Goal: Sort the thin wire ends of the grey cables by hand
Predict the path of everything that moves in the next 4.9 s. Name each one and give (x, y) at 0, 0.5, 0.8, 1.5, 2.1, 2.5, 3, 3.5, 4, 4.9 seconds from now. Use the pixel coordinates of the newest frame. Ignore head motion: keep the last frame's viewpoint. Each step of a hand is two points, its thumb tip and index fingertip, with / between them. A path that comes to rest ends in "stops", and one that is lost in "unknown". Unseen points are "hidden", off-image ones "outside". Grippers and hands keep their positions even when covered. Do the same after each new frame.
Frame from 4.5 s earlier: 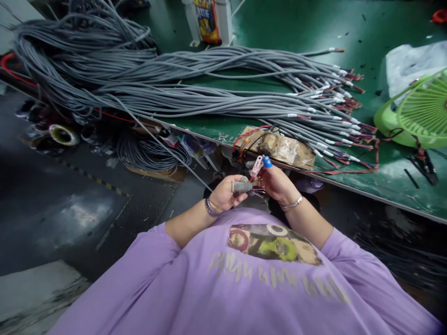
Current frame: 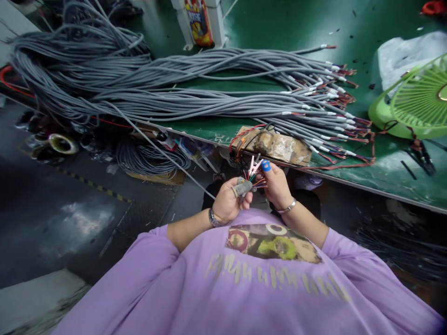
left hand: (253, 183)/(248, 188) (252, 185)/(246, 189) (251, 186)/(245, 192) (250, 182)/(244, 189) (249, 186)/(243, 193) (251, 193)/(244, 201) (248, 190)/(242, 196) (247, 196)/(243, 199) (240, 185)/(237, 191) (239, 185)/(236, 192)
right hand: (262, 160)/(258, 169) (261, 152)/(252, 163) (268, 151)/(252, 164) (260, 152)/(250, 162) (268, 155)/(252, 169) (248, 188)/(249, 188) (249, 189)/(246, 188) (238, 188)/(242, 187) (241, 185)/(244, 184) (243, 181)/(245, 183)

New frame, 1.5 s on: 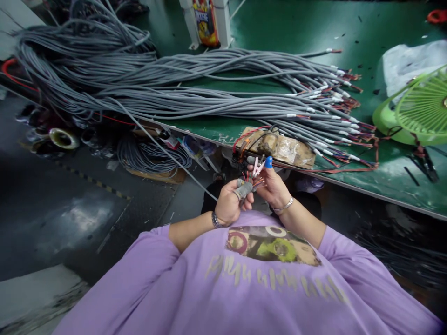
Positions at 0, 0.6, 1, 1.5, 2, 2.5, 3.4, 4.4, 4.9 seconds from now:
left hand: (253, 183)/(247, 190) (252, 187)/(245, 194) (253, 194)/(246, 201) (250, 191)/(245, 196) (249, 197)/(245, 200) (243, 186)/(240, 191) (242, 186)/(238, 192) (251, 188)/(247, 193) (257, 186)/(251, 189)
right hand: (264, 154)/(253, 163) (272, 156)/(255, 170) (251, 189)/(251, 189) (252, 190)/(249, 189) (241, 189)/(244, 188) (244, 185)/(247, 185) (246, 182)/(248, 184) (261, 164)/(259, 173) (266, 152)/(256, 164)

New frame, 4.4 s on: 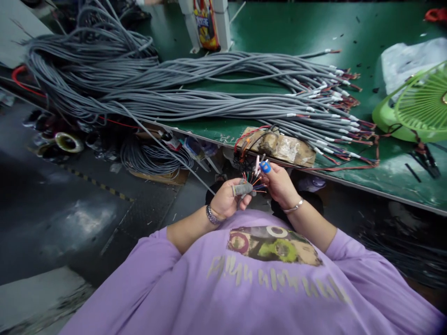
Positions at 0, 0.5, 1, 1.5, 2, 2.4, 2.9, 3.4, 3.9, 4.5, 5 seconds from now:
right hand: (263, 162)/(260, 172) (267, 151)/(257, 164) (268, 151)/(256, 165) (268, 151)/(254, 165) (271, 151)/(256, 163) (266, 152)/(257, 164) (266, 154)/(257, 166) (264, 154)/(256, 163) (265, 155)/(256, 163) (251, 180)/(250, 175) (266, 164)/(255, 171)

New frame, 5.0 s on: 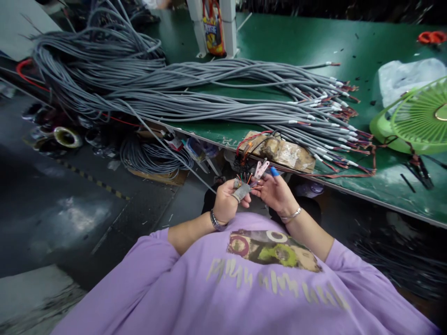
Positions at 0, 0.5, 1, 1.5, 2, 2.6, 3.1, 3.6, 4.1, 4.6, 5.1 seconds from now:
left hand: (248, 186)/(247, 189) (254, 185)/(252, 189) (255, 187)/(251, 191) (252, 191)/(248, 196) (253, 188)/(248, 193) (250, 189)/(247, 195) (245, 185)/(243, 190) (248, 187)/(246, 191) (245, 184)/(242, 189) (260, 186)/(256, 191) (262, 186)/(255, 191)
right hand: (267, 168)/(256, 174) (268, 156)/(260, 167) (269, 156)/(260, 166) (256, 184)/(252, 185) (256, 186)/(252, 184) (247, 184)/(250, 186) (248, 184)/(251, 186) (249, 182)/(252, 185) (259, 173)/(259, 180) (272, 158)/(257, 173) (270, 153)/(258, 166)

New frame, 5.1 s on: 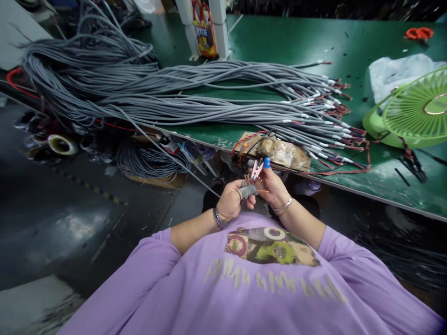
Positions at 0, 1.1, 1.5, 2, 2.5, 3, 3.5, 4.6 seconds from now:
left hand: (258, 187)/(252, 192) (255, 186)/(249, 191) (255, 184)/(250, 188) (253, 187)/(248, 193) (252, 186)/(248, 189) (255, 187)/(249, 191) (247, 190)/(243, 192) (253, 186)/(246, 190)
right hand: (265, 154)/(254, 167) (264, 161)/(255, 171) (262, 156)/(253, 168) (270, 156)/(254, 170) (265, 160)/(253, 169) (262, 155)/(254, 166) (259, 181)/(249, 183) (260, 160)/(253, 172)

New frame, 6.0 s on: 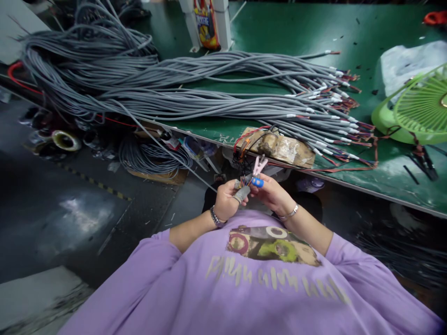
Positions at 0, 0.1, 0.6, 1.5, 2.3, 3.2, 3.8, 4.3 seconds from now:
right hand: (253, 183)/(252, 184) (251, 180)/(254, 182) (264, 159)/(259, 169) (268, 152)/(255, 164) (266, 153)/(255, 164) (268, 159)/(258, 169) (268, 153)/(256, 166) (267, 150)/(255, 163)

